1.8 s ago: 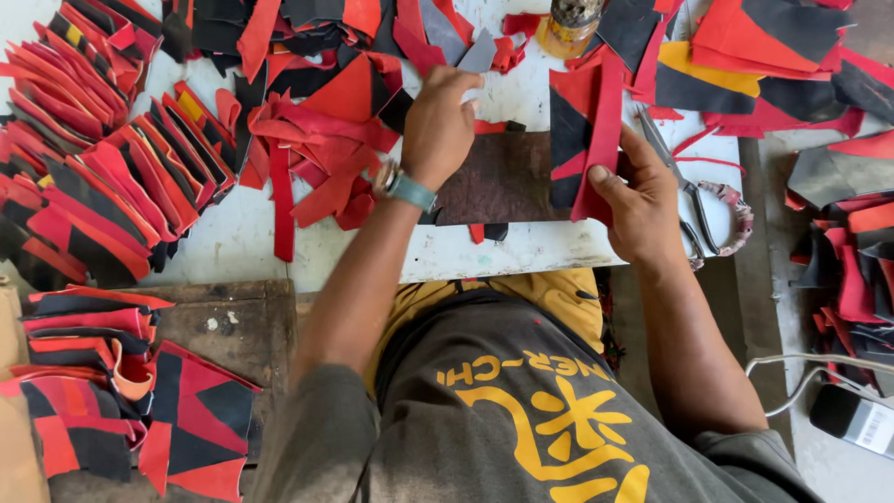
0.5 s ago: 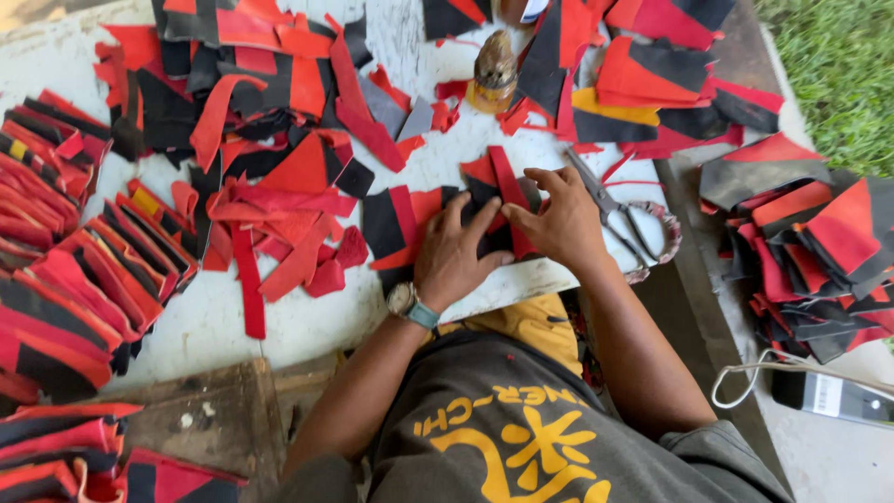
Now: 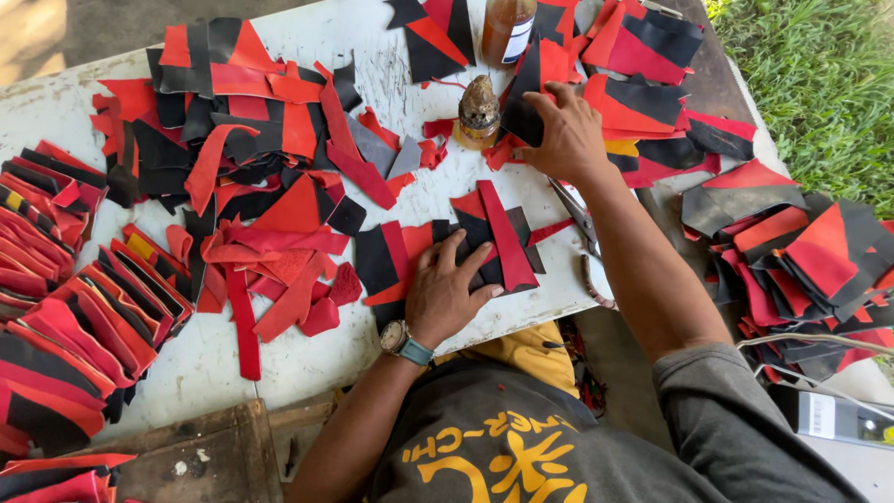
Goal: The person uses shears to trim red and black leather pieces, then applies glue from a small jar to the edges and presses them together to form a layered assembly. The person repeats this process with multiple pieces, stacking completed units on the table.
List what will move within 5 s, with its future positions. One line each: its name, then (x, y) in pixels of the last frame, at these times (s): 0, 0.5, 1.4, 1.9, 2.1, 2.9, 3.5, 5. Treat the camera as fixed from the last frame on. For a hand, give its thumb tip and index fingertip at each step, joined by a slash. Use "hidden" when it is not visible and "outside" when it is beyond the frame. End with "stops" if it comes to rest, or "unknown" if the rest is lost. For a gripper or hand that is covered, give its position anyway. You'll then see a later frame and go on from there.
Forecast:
red and black leather bundle with long red strip: (496, 238) (494, 239) (481, 269) (466, 256) (461, 245) (460, 220) stops
small glass jar of yellow glue: (476, 131) (476, 131) (476, 131) (476, 131) (476, 131) (445, 119) (439, 145) (411, 118)
glue-crusted jar lid: (479, 102) (479, 102) (479, 102) (479, 102) (479, 102) (436, 81) (484, 61) (484, 200)
black and orange-red patchwork leather piece: (536, 87) (539, 59) outside stops
left hand: (501, 291)/(489, 243) (496, 292)/(485, 247) (471, 323)/(470, 278) (455, 311)/(464, 269) (448, 299)/(455, 256) (426, 155)/(394, 105) (450, 154)/(426, 117) (457, 216)/(431, 171)
right hand: (525, 153)/(529, 93) (526, 113)/(532, 56) (499, 333)/(506, 263) (483, 311)/(490, 255) (487, 270)/(504, 208) (418, 104)/(429, 37) (482, 104)/(483, 53) (479, 257)/(476, 171)

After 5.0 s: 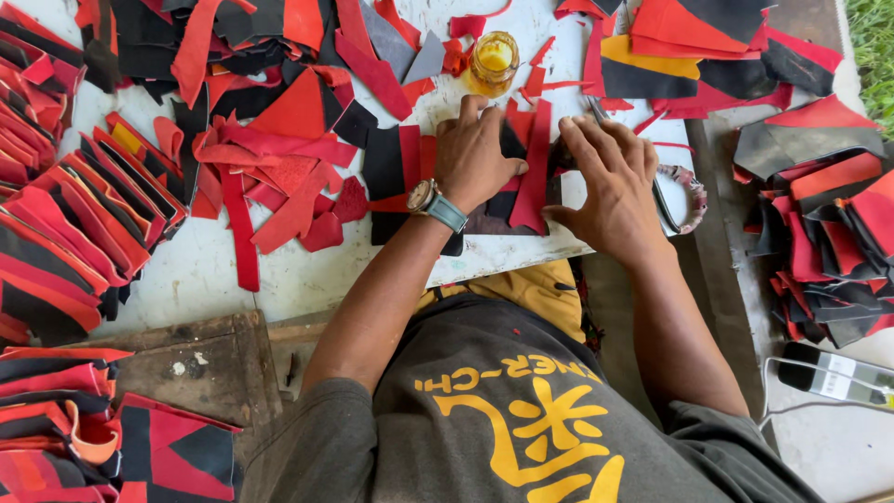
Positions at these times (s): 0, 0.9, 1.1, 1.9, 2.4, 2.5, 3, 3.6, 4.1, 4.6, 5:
red and black leather bundle with long red strip: (525, 165) (544, 179) (500, 175) (436, 130) (408, 115) (419, 107) (425, 59) (443, 62) (461, 65) (453, 128) (457, 138)
glue-crusted jar lid: (564, 154) (563, 116) stops
left hand: (522, 166)/(501, 112) (522, 164)/(517, 169) (478, 185)/(473, 170) (438, 128)/(438, 113) (409, 118)/(409, 104) (414, 99)/(411, 91) (426, 61)/(422, 59) (444, 62)/(442, 48) (461, 62)/(463, 67) (448, 96)/(465, 92) (453, 108)/(475, 106)
right hand: (548, 217)/(567, 122) (544, 13)/outside outside (494, 84)/(492, 45) (494, 71)/(481, 36) (496, 60)/(488, 4) (497, 128)/(530, 58) (513, 138)/(544, 69) (491, 87)/(538, 1) (534, 128)/(523, 59) (527, 95)/outside

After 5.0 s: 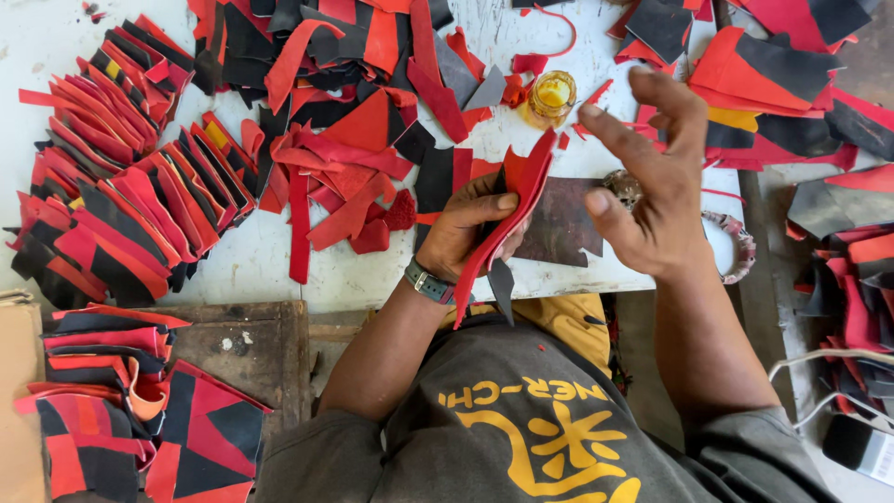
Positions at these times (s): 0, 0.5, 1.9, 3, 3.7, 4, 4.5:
red and black leather bundle with long red strip: (508, 217) (477, 209) (503, 199) (505, 202) (503, 195) (509, 152) (514, 178)
left hand: (509, 193)/(529, 191) (471, 193)/(477, 175) (502, 174)/(514, 181) (506, 169)/(523, 177) (499, 167)/(512, 167) (499, 143)/(505, 145) (511, 172)/(519, 161)
right hand: (576, 210)/(582, 127) (557, 133)/(558, 83) (573, 202)/(567, 129) (561, 252)/(555, 201) (555, 244)/(544, 199) (522, 229)/(574, 138) (548, 236)/(555, 160)

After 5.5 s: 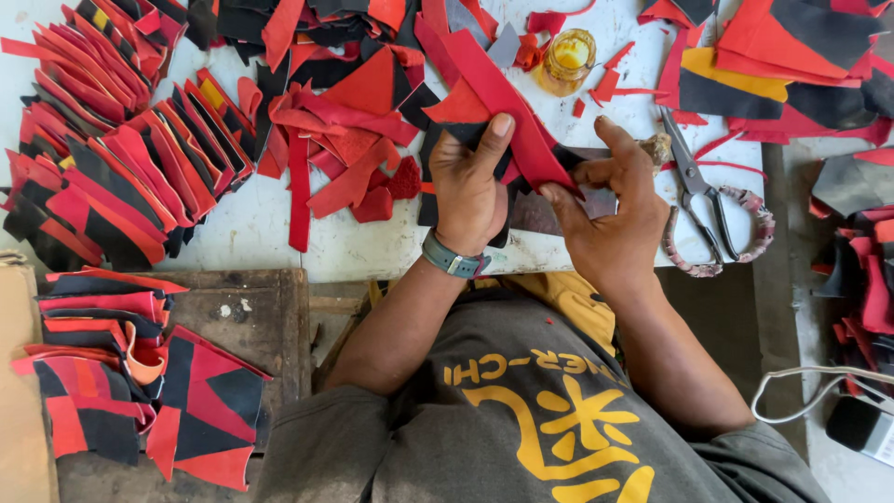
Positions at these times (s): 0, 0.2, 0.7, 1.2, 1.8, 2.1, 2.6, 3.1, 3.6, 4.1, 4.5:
red and black leather bundle with long red strip: (503, 115) (501, 115) (526, 103) (524, 136) (505, 139) (505, 137) (458, 130) (468, 120) (420, 130) (412, 116) (423, 119)
left hand: (500, 127)/(494, 119) (503, 124)/(495, 117) (535, 126)/(529, 118) (516, 154)/(529, 138) (502, 152)/(512, 140) (501, 151)/(513, 140) (454, 142)/(462, 127) (463, 127)/(473, 115) (414, 140)/(423, 126) (407, 125)/(423, 112) (417, 134)/(430, 115)
right hand: (543, 190)/(608, 127) (556, 184)/(616, 121) (566, 169)/(622, 95) (562, 207)/(572, 123) (518, 243)/(525, 169) (513, 231)/(527, 164) outside (611, 54)/outside (546, 87)/(557, 44) (566, 86)/(565, 46) (459, 159)/(426, 87)

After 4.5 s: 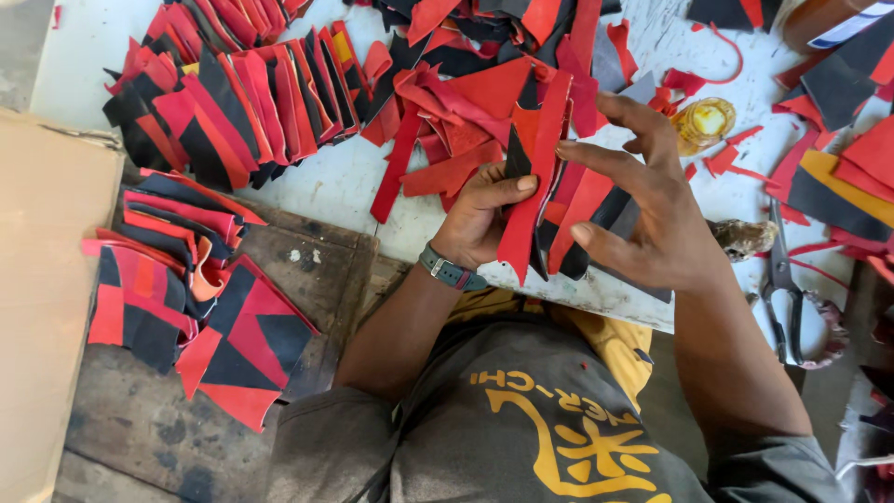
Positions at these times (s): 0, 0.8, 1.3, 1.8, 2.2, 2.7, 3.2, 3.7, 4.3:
red and black leather bundle with long red strip: (536, 170) (543, 166) (558, 168) (578, 138) (553, 135) (587, 116) (585, 112) (595, 129) (567, 118)
left hand: (525, 183)/(544, 168) (535, 175)/(552, 163) (548, 179)/(562, 166) (571, 155)/(576, 151) (561, 172)/(568, 149) (577, 158)/(589, 146) (580, 155)/(592, 134) (584, 172)/(597, 155) (582, 177)/(585, 145)
right hand: (574, 232)/(570, 155) (575, 244)/(590, 176) (589, 262)/(600, 189) (612, 231)/(661, 147) (732, 162)/(793, 102) (683, 148)/(712, 111) (692, 160)/(713, 133) (638, 234)/(651, 172) (606, 212)/(669, 147)

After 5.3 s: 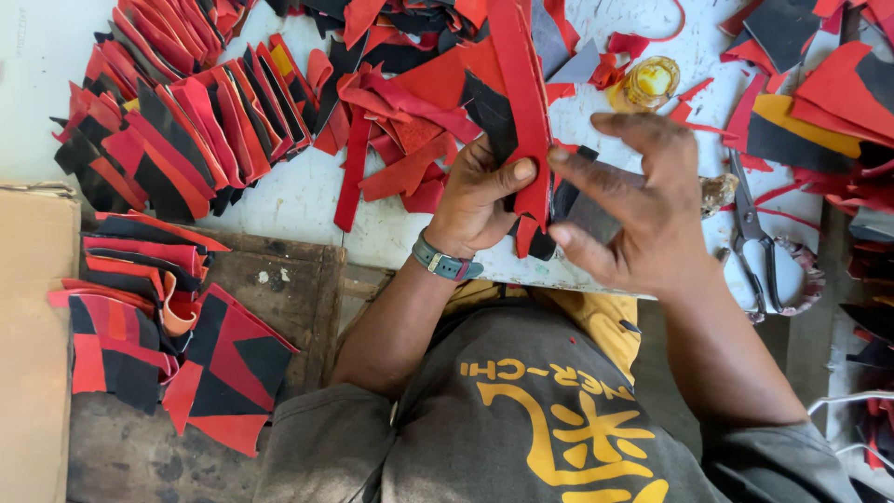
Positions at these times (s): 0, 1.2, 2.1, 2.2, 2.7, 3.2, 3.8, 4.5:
red and black leather bundle with long red strip: (514, 109) (518, 110) (541, 148) (541, 157) (541, 169) (531, 147) (566, 112) (569, 159)
left hand: (524, 168)/(533, 142) (532, 170)/(537, 139) (554, 168)/(560, 156) (551, 176)/(564, 169) (536, 201)/(557, 188) (529, 167)/(541, 160) (567, 130)/(577, 133) (563, 180)/(579, 173)
right hand: (558, 231)/(567, 164) (566, 313)/(570, 245) (586, 261)/(640, 174) (582, 273)/(605, 192) (569, 255)/(582, 175) (654, 135)/(680, 86) (647, 214)/(655, 158) (622, 205)/(636, 135)

